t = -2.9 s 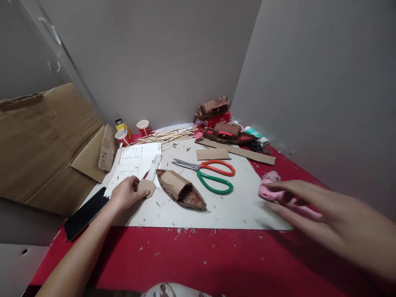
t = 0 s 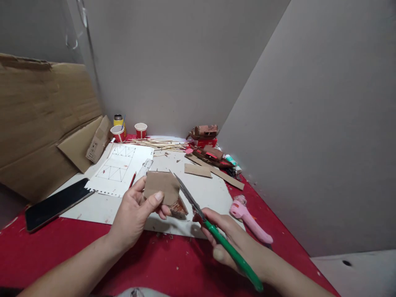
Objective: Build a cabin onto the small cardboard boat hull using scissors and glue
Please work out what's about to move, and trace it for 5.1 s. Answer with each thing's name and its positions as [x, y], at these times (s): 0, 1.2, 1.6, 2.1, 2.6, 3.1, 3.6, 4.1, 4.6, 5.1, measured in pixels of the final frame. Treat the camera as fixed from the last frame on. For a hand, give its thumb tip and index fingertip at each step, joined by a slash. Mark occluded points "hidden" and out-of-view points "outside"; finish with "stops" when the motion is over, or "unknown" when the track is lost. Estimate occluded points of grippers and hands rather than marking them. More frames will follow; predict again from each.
scissors with orange and green handles: [207, 224] [210, 233] [211, 239] [211, 244] [223, 254] [239, 256] [210, 206] [205, 198] [211, 220] [211, 220]
small cardboard boat with unpainted cabin: [179, 208] [179, 208] [179, 208] [179, 208] [179, 208] [179, 208] [179, 208] [179, 208] [179, 208] [180, 193]
rounded cardboard end panel: [162, 189] [169, 194] [166, 202] [170, 211] [197, 214] [232, 226] [172, 183] [181, 191] [182, 192] [175, 193]
left hand: [165, 192]/[164, 184] [174, 195]/[174, 191] [173, 192]/[171, 198] [179, 204]/[175, 208] [208, 207]/[198, 205] [248, 221]/[230, 222] [177, 188]/[166, 172] [176, 194]/[182, 184] [177, 195]/[180, 191] [164, 186]/[166, 174]
right hand: [205, 249]/[199, 232] [200, 242]/[209, 246] [203, 252]/[209, 251] [201, 257]/[209, 250] [222, 265]/[232, 260] [245, 267]/[255, 275] [223, 220]/[226, 218] [213, 215]/[214, 209] [194, 193]/[186, 176] [183, 192]/[177, 193]

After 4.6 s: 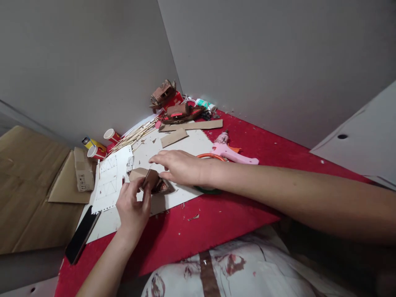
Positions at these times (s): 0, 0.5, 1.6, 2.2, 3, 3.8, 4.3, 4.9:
small cardboard boat with unpainted cabin: [152, 182] [152, 184] [155, 187] [155, 186] [157, 186] [155, 184] [157, 185] [160, 184]
rounded cardboard end panel: [150, 180] [151, 182] [146, 185] [148, 185] [150, 186] [152, 185] [150, 188] [148, 190]
left hand: [147, 185]/[147, 181] [133, 186]/[129, 175] [140, 181]/[140, 171] [140, 181]/[140, 171] [141, 182]/[141, 172] [137, 182]/[137, 170] [142, 186]/[139, 170] [142, 187]/[141, 171]
right hand: [161, 173]/[149, 163] [157, 177]/[153, 181] [150, 184]/[157, 188] [151, 178]/[154, 183] [151, 178]/[155, 181] [158, 177]/[151, 176] [153, 180]/[157, 182] [150, 185]/[156, 187]

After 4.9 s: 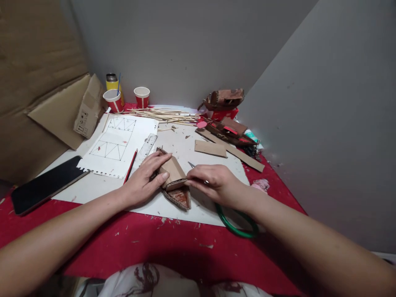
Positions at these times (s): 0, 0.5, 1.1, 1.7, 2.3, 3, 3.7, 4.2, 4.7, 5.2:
rounded cardboard end panel: [176, 184] [176, 184] [176, 184] [176, 184] [177, 178] [175, 177] [183, 187] [192, 185] [192, 181] [191, 180]
left hand: [167, 175]/[174, 156] [168, 175]/[174, 157] [168, 175]/[175, 157] [169, 176]/[174, 157] [176, 182]/[180, 164] [173, 182]/[181, 160] [170, 181]/[164, 171] [180, 196]/[175, 178] [185, 195]/[175, 178] [170, 177]/[161, 166]
right hand: [186, 182]/[188, 186] [188, 183]/[188, 187] [189, 180]/[192, 185] [187, 180]/[188, 180] [188, 180]/[190, 178] [179, 177]/[178, 174] [197, 189]/[198, 181] [192, 192]/[192, 164] [191, 189]/[190, 165] [202, 188]/[197, 176]

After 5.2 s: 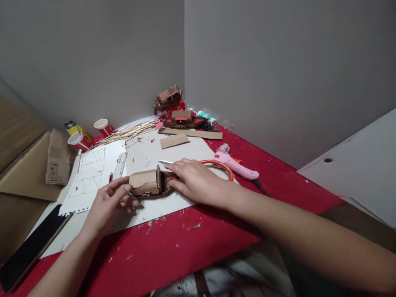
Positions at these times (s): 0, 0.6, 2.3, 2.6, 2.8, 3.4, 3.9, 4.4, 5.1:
scissors with orange and green handles: [203, 166] [203, 166] [194, 168] [198, 176] [202, 183] [182, 181] [182, 184] [184, 185] [188, 184]
small cardboard boat with unpainted cabin: [148, 185] [146, 184] [114, 172] [120, 175] [126, 179] [135, 182] [136, 182] [137, 185] [141, 185]
rounded cardboard end panel: [159, 179] [158, 179] [105, 181] [115, 183] [122, 187] [131, 188] [134, 189] [134, 192] [139, 191]
left hand: [135, 185]/[132, 180] [124, 177]/[124, 172] [113, 147]/[133, 140] [113, 146]/[137, 143] [118, 151]/[141, 148] [130, 158]/[150, 154] [131, 159]/[149, 155] [135, 164]/[147, 155] [135, 161]/[152, 161]
right hand: [170, 181]/[165, 174] [170, 181]/[172, 183] [208, 179]/[209, 176] unknown

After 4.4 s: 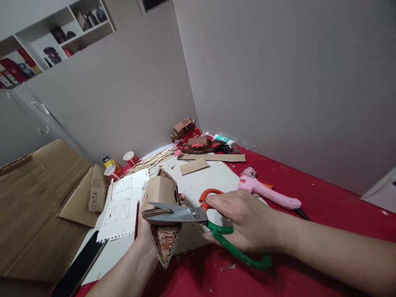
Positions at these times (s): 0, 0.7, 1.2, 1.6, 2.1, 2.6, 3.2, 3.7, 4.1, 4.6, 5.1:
scissors with orange and green handles: [206, 215] [210, 214] [225, 206] [222, 201] [210, 200] [193, 221] stops
small cardboard boat with unpainted cabin: [163, 213] [166, 213] [162, 207] [162, 206] [157, 202] [167, 204] [180, 226] [180, 230] [179, 227] [182, 228] [182, 228]
rounded cardboard end panel: [161, 220] [165, 219] [164, 212] [166, 208] [156, 201] [170, 206] [186, 227] stops
left hand: [160, 193]/[169, 184] [160, 189]/[175, 189] [149, 182]/[165, 186] [148, 182]/[163, 182] [147, 185]/[164, 182] [148, 183]/[165, 182] [172, 192]/[187, 191] [171, 194]/[183, 192] [172, 193]/[182, 199] [175, 195]/[185, 203] [175, 197]/[188, 202]
right hand: [203, 228]/[218, 221] [211, 219]/[219, 219] [222, 222]/[225, 201] [219, 216]/[226, 194] [222, 204]/[221, 199] [201, 206]/[197, 206] [184, 228]/[159, 201] [178, 227]/[158, 203] [179, 233]/[158, 200] [196, 232]/[170, 210] [196, 229]/[174, 214]

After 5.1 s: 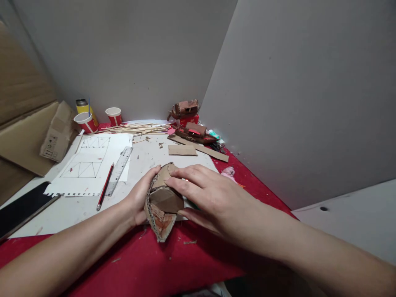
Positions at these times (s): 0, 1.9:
small cardboard boat with unpainted cabin: [165, 201] [159, 207]
rounded cardboard end panel: [166, 200] [158, 198]
right hand: [182, 205]/[165, 185] [165, 194]/[151, 170]

